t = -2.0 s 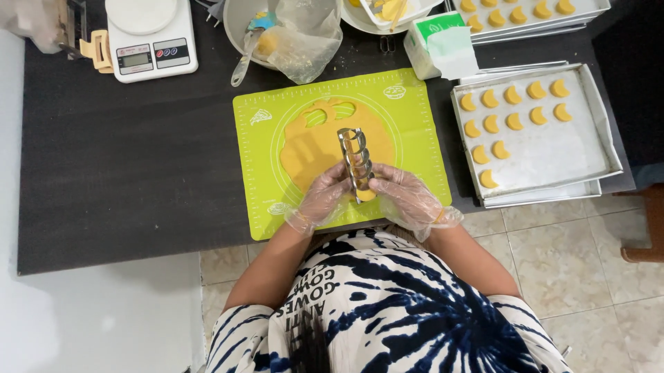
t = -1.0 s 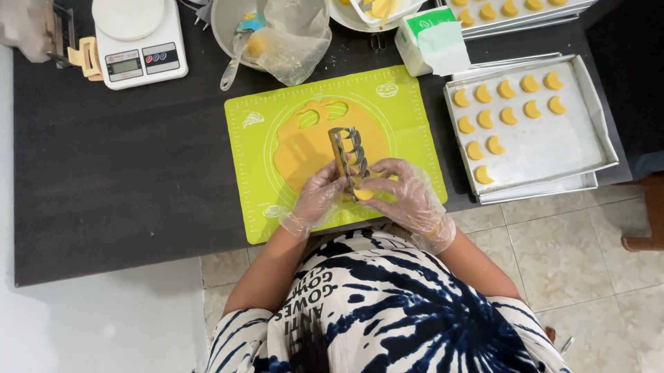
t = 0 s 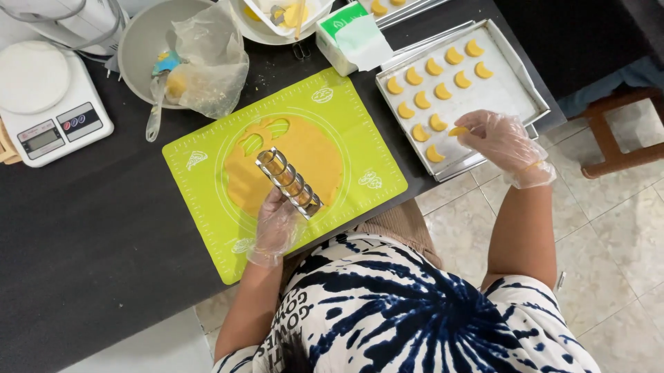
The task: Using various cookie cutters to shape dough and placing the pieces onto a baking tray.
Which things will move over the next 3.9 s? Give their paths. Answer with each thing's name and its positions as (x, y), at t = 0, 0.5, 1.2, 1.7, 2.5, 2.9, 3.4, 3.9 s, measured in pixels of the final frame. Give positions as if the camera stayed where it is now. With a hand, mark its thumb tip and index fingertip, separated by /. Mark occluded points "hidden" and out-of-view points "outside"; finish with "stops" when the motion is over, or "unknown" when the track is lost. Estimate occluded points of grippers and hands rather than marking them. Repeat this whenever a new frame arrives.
metal crescent cutter with wooden handle: (289, 182) (286, 180) (287, 180) (288, 182) (268, 190) (208, 182) (209, 167) (208, 167)
yellow crescent dough piece: (458, 132) (452, 145) (449, 140) (451, 143) stops
left hand: (297, 200)/(291, 180) (293, 195)/(290, 180) (293, 197)/(289, 181) (297, 199)/(290, 180) (279, 206)/(273, 194) (217, 203)/(198, 183) (191, 176)/(186, 159) (201, 177)/(195, 161)
right hand: (456, 137)/(458, 126) (445, 147)/(446, 130) (450, 154)/(451, 136) (461, 142)/(460, 133) (467, 119)/(466, 109) (372, 150)/(368, 146) (272, 134)/(270, 133) (260, 144)/(262, 129)

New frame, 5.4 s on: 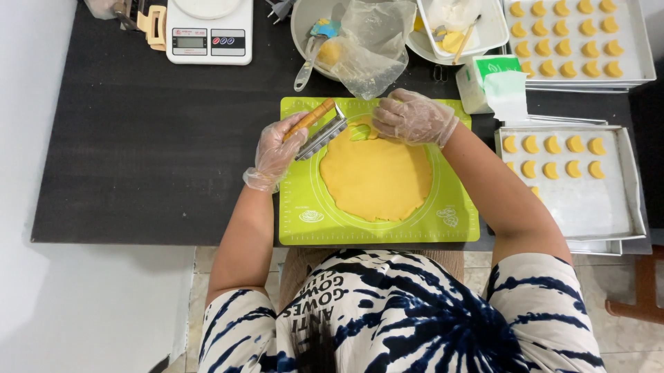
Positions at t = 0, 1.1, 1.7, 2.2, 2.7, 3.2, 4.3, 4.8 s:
yellow crescent dough piece: hidden (401, 112) (581, 196) (552, 189) (562, 193) (563, 191) (560, 193) (567, 194)
right hand: (380, 133)/(377, 122) (403, 116)/(399, 105) (583, 198)/(582, 203) (554, 201)/(556, 207) (557, 204)/(565, 195) (555, 201)/(565, 194) (549, 203)/(555, 196) (564, 202)/(579, 194)

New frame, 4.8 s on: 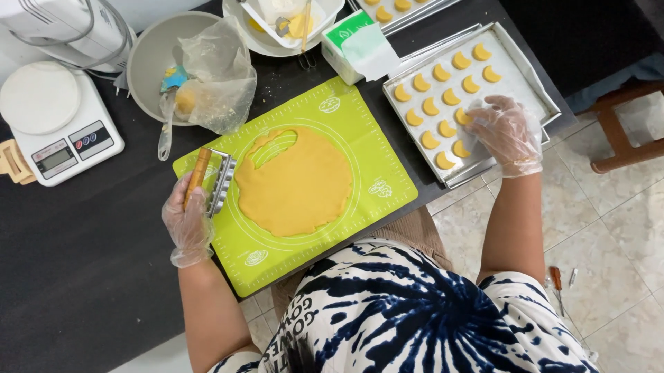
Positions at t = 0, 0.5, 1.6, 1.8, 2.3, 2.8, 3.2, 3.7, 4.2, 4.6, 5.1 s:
metal crescent cutter with wooden handle: (211, 182) (210, 182) (211, 182) (211, 182) (213, 173) (231, 185) (252, 195) (252, 189) (254, 186) (252, 186) (248, 195)
left hand: (197, 187)/(193, 173) (201, 189)/(193, 175) (202, 188)/(194, 175) (202, 188)/(195, 174) (199, 181)/(196, 166) (228, 194)/(217, 177) (254, 216)/(232, 193) (276, 217)/(238, 190) (279, 215)/(241, 186) (273, 214)/(239, 186) (255, 227)/(243, 208)
right hand: (466, 125)/(478, 109) (467, 115)/(472, 105) (477, 89)/(469, 85) (483, 86)/(475, 78) (454, 121)/(462, 109) (317, 160)/(308, 148) (250, 167)/(231, 160) (241, 165)/(228, 164) (244, 161)/(231, 159) (246, 160)/(232, 159) (248, 168)/(233, 171)

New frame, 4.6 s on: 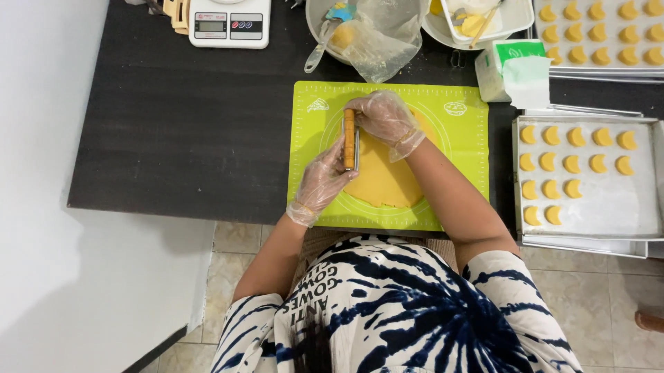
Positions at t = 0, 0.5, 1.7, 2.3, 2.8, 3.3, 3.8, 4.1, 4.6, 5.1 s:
left hand: (358, 174)/(344, 134) (346, 174)/(345, 153) (347, 170)/(353, 163) (288, 129)/(287, 129) (238, 96)/(245, 105) (241, 95)/(248, 106) (236, 98)/(244, 109) stops
right hand: (356, 116)/(345, 108) (359, 123)/(346, 118) (343, 120)/(348, 127) (336, 137)/(347, 131) (314, 162)/(349, 161) (322, 154)/(351, 158) (318, 155)/(350, 159) (318, 156)/(348, 159) (316, 151)/(348, 154) (318, 112)/(332, 129)

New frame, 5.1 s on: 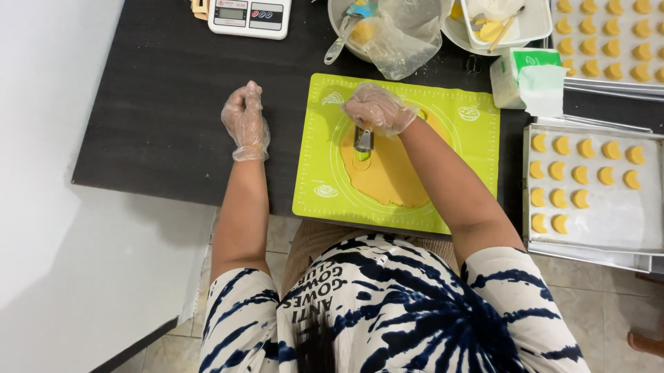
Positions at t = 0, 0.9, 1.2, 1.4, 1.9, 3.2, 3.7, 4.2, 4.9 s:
metal crescent cutter with wooden handle: (364, 126) (478, 154) (477, 201) (434, 204) (445, 190) (437, 181) (441, 184) (445, 181) (440, 178)
yellow crescent dough piece: hidden hidden (468, 169) (434, 176) (461, 177) (454, 171) (488, 173) (489, 172) (554, 178)
yellow crescent dough piece: hidden hidden (471, 174) (431, 187) (448, 187) (442, 183) hidden hidden hidden
yellow crescent dough piece: hidden hidden (480, 182) (433, 199) (441, 198) (437, 192) hidden hidden hidden
yellow crescent dough piece: hidden hidden (489, 191) (435, 211) (435, 208) (432, 201) hidden hidden hidden
left hand: (252, 84)/(260, 95) (355, 142)/(353, 144) (423, 192)/(435, 186) (432, 182)/(443, 181) (465, 173)/(477, 149) (437, 157)/(459, 139) (441, 159)/(459, 144) (441, 158)/(459, 143) (436, 154)/(450, 137)
right hand: (339, 99)/(350, 118) (543, 151)/(490, 147) (529, 219)/(484, 188) (456, 239)/(434, 219) (467, 198)/(448, 197) (453, 197)/(481, 167) (468, 180)/(486, 169) (473, 178)/(487, 169) (559, 183)/(564, 168)

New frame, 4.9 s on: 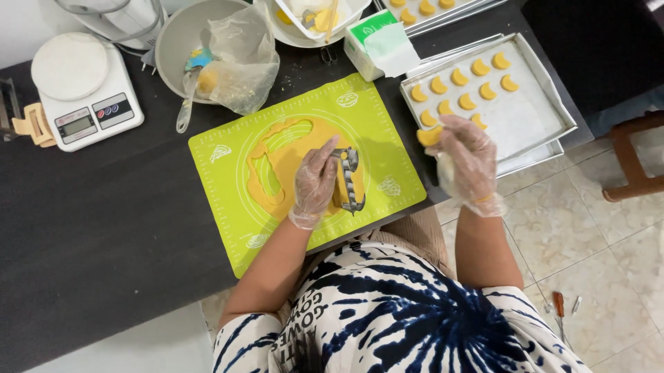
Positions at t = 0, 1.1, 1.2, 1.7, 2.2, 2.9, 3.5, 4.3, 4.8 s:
yellow crescent dough piece: (428, 136) (498, 110) stops
yellow crescent dough piece: hidden hidden hidden hidden hidden (342, 181) (344, 178) (341, 166) (344, 163)
yellow crescent dough piece: hidden hidden hidden hidden hidden (345, 193) (346, 190) (350, 182) (352, 181)
yellow crescent dough piece: hidden hidden hidden hidden hidden (346, 203) (347, 200) (352, 192) (354, 191)
right hand: (440, 134)/(437, 119) (503, 113)/(507, 107) (506, 114)/(509, 108) (503, 118)/(504, 112) (498, 107)/(499, 103) (349, 165)/(335, 168) (343, 169)/(334, 157) (344, 173)/(343, 163) (351, 170)/(345, 168)

